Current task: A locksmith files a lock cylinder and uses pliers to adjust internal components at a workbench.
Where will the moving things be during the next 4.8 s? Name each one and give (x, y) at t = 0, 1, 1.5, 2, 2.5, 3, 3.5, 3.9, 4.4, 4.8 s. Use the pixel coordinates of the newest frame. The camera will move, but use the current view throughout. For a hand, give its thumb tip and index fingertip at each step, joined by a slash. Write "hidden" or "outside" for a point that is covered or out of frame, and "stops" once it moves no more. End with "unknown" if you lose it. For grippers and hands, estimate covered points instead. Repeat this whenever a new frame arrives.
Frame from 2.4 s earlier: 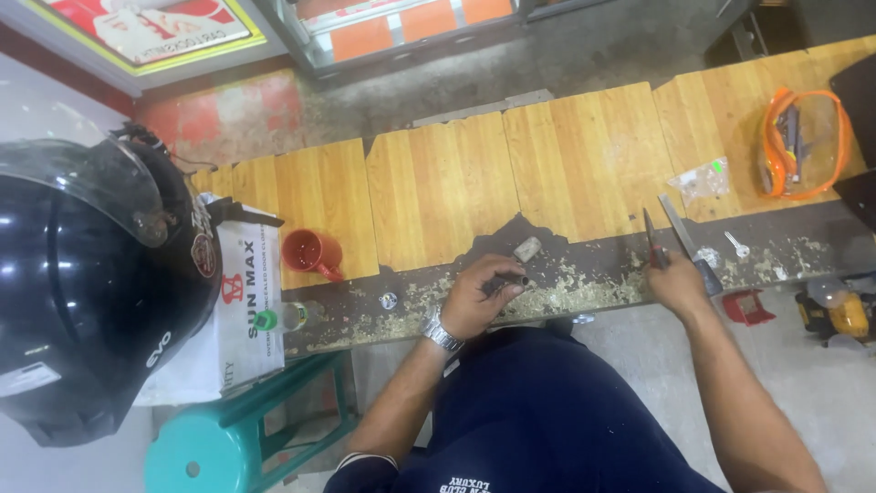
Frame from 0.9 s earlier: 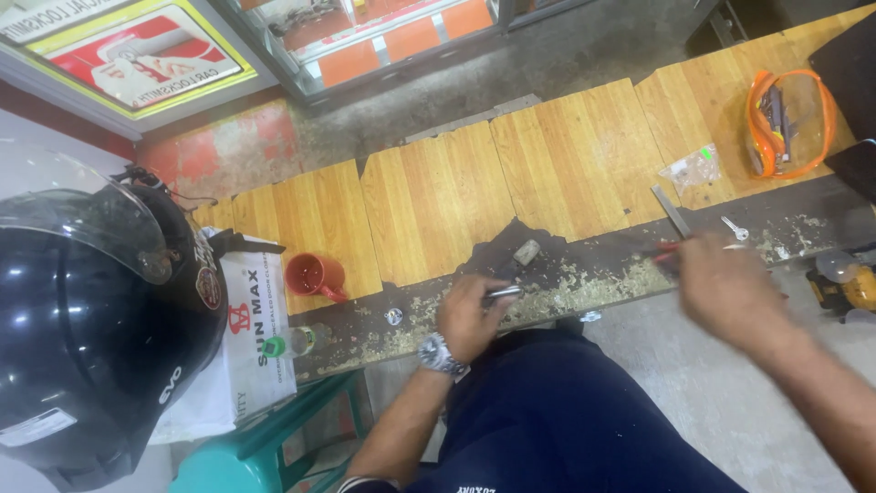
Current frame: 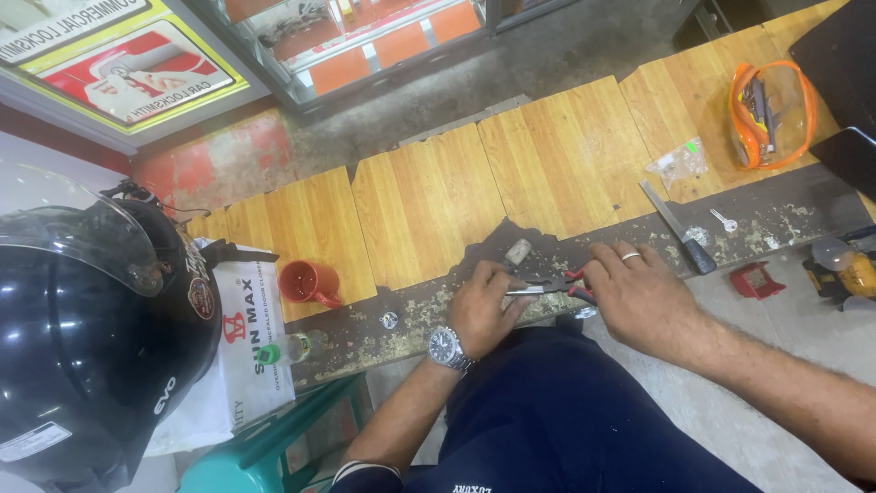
small metal lock cylinder: (521, 289) (537, 294) (538, 299) (537, 302) (530, 300) (532, 304) (518, 303) (521, 305) (529, 305) (521, 302)
red-handled needle-nose pliers: (571, 283) (581, 291) (578, 301) (576, 304) (582, 303) (573, 304) (572, 304) (564, 304) (565, 304) (576, 303)
left hand: (529, 298)/(518, 289) (543, 302)/(529, 297) (543, 306)/(532, 299) (538, 310)/(526, 302) (533, 309)/(520, 300) (534, 311)/(523, 305) (521, 312)/(508, 303) (525, 314)/(511, 306) (530, 316)/(517, 306) (523, 311)/(515, 303)
right hand: (600, 285)/(598, 280) (617, 300)/(607, 291) (609, 322)/(591, 305) (608, 313)/(590, 301) (622, 322)/(601, 305) (609, 324)/(588, 304) (607, 328)/(587, 307) (595, 325)/(576, 305) (596, 326)/(577, 302) (614, 330)/(594, 305)

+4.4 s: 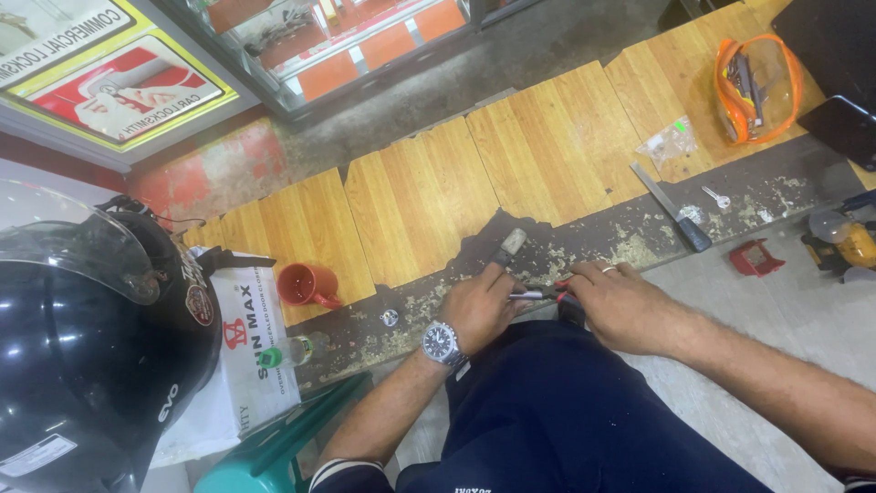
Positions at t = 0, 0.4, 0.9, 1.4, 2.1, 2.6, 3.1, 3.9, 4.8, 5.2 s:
small metal lock cylinder: (524, 293) (517, 291) (516, 292) (500, 287) (505, 286) (501, 284) (525, 290) (500, 279) (484, 276) (486, 273)
red-handled needle-nose pliers: (561, 290) (572, 289) (566, 290) (580, 290) (574, 287) (591, 282) (568, 291) (592, 277) (612, 247) (610, 212)
left hand: (526, 303)/(513, 295) (519, 299)/(510, 292) (520, 300)/(507, 293) (507, 296)/(495, 288) (511, 294)/(500, 287) (513, 294)/(494, 281) (530, 296)/(515, 293) (507, 283)/(497, 276) (492, 278)/(497, 266) (493, 277)/(497, 264)
right hand: (592, 310)/(572, 288) (611, 312)/(590, 289) (601, 309)/(581, 291) (620, 312)/(599, 291) (614, 311)/(594, 290) (615, 296)/(602, 295) (603, 310)/(586, 286) (612, 304)/(601, 292) (627, 279)/(630, 259) (603, 255)/(623, 231)

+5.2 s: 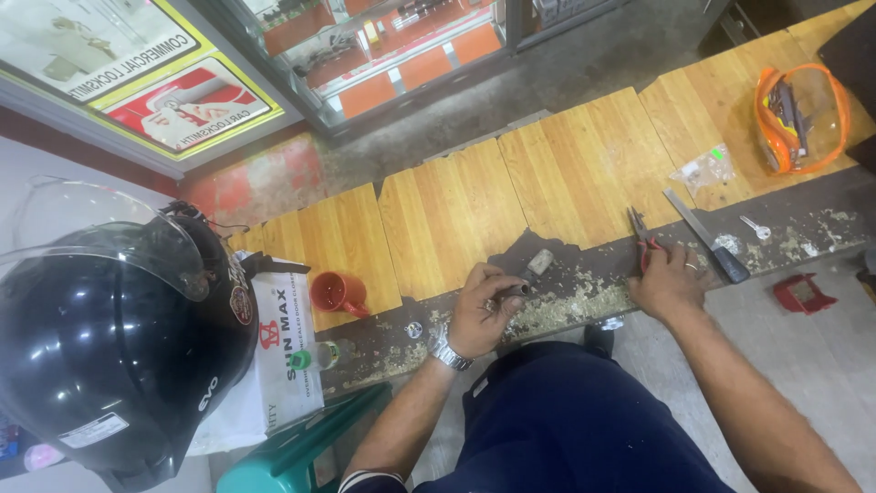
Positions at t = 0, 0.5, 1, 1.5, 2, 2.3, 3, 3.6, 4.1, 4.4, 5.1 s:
small metal lock cylinder: (512, 290) (530, 290) (529, 298) (531, 290) (536, 289) (537, 286) (540, 288) (540, 287) (536, 285) (542, 286) (545, 287)
left hand: (519, 295)/(524, 282) (532, 299)/(536, 281) (530, 307)/(534, 287) (532, 296)/(542, 283) (543, 297)/(549, 287) (545, 296)/(552, 287) (546, 297)/(551, 288) (549, 295)/(554, 287) (552, 294)/(558, 282) (554, 290)/(558, 279) (560, 293)/(563, 285)
right hand: (633, 279)/(655, 257) (551, 293)/(545, 292) (548, 302)/(542, 298) (541, 305)/(537, 284) (544, 297)/(541, 281) (547, 295)/(542, 267) (546, 294)/(546, 276) (545, 295)/(547, 275) (544, 293)/(546, 274) (549, 291)/(547, 275) (558, 291)/(546, 270)

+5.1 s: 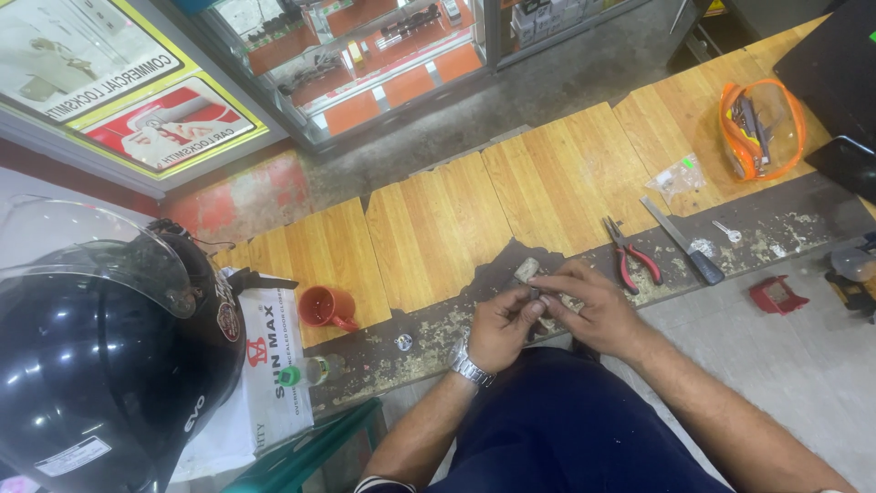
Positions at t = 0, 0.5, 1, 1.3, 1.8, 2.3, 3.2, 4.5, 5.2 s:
small metal lock cylinder: (532, 294) (526, 292) (513, 289) (511, 289) (517, 289) (523, 293) (529, 296) (522, 298) (502, 305)
left hand: (547, 300)/(550, 292) (533, 295)/(532, 282) (527, 293)/(520, 278) (526, 291)/(518, 275) (532, 291)/(524, 278) (536, 294)/(534, 280) (527, 296)/(530, 291) (533, 302)/(529, 289) (522, 302)/(516, 291)
right hand: (545, 298)/(533, 278) (544, 296)/(527, 277) (537, 303)/(526, 279) (541, 297)/(529, 280) (544, 283)/(529, 273) (538, 283)/(528, 282) (544, 280)/(531, 286) (537, 307)/(540, 298) (594, 276)/(604, 266)

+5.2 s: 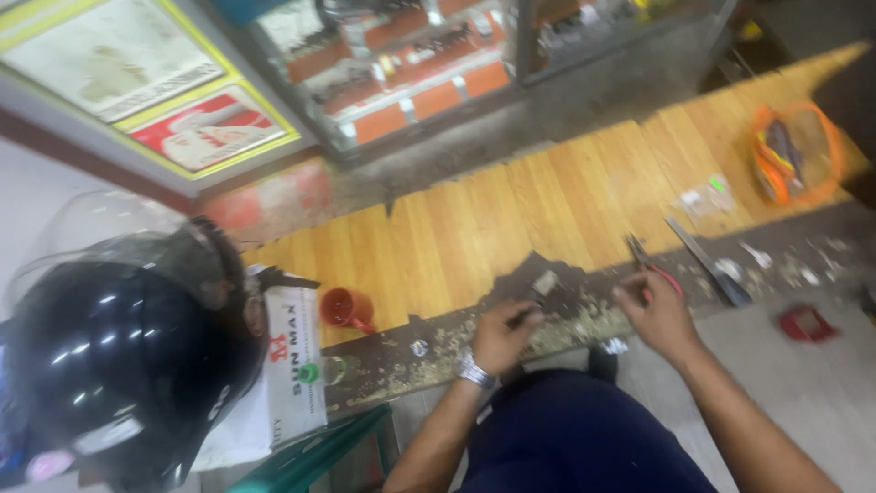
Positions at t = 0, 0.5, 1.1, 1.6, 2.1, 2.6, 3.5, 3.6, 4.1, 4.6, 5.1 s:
small metal lock cylinder: (520, 316) (522, 305) (513, 259) (518, 268) (518, 265) (518, 265) (519, 266) (519, 263) (545, 282) (529, 305) (532, 306)
flat metal file with black handle: (708, 263) (699, 255) (650, 263) (514, 262) (498, 245) (497, 237) (517, 245) (516, 249) (579, 258) (537, 286) (532, 299)
left hand: (541, 315)/(535, 304) (539, 308)/(532, 300) (520, 260)/(520, 254) (522, 264)/(521, 263) (522, 265)/(521, 258) (521, 265)/(521, 258) (524, 266)/(523, 258) (524, 265)/(522, 255) (550, 282)/(550, 275) (536, 306)/(538, 296) (536, 302)/(537, 295)
right hand: (615, 293)/(626, 284) (701, 281)/(728, 265) (662, 302)/(673, 265) (537, 294)/(530, 267) (522, 274)/(518, 250) (521, 268)/(518, 244) (539, 278)/(536, 252) (540, 287)/(536, 258) (596, 296)/(595, 264) (564, 327)/(551, 300) (560, 331)/(544, 305)

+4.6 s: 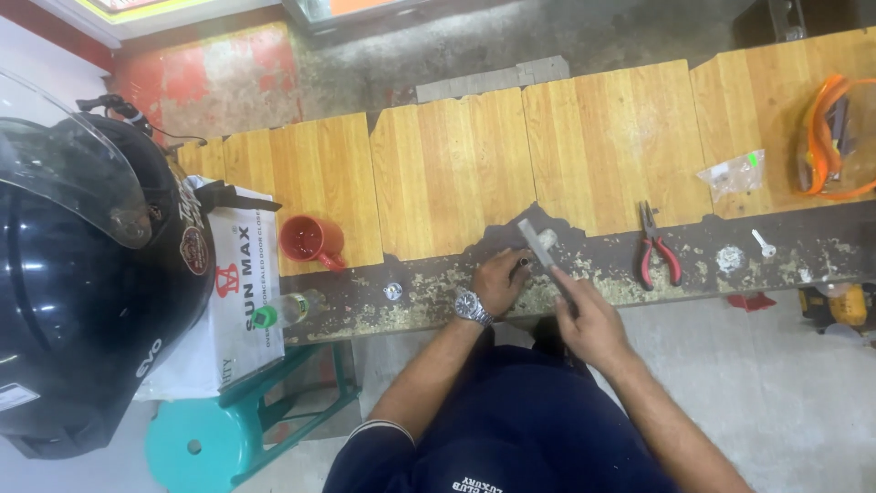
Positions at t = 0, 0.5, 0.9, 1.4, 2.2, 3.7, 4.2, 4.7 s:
flat metal file with black handle: (545, 262) (537, 269) (539, 272) (531, 257) (541, 252) (540, 281) (537, 278) (536, 255)
right hand: (557, 301)/(549, 270) (554, 306)/(541, 275) (561, 313)/(548, 284) (550, 291)/(536, 264) (554, 287)/(546, 260) (556, 323)/(543, 289) (560, 322)/(545, 290) (547, 290)/(539, 262)

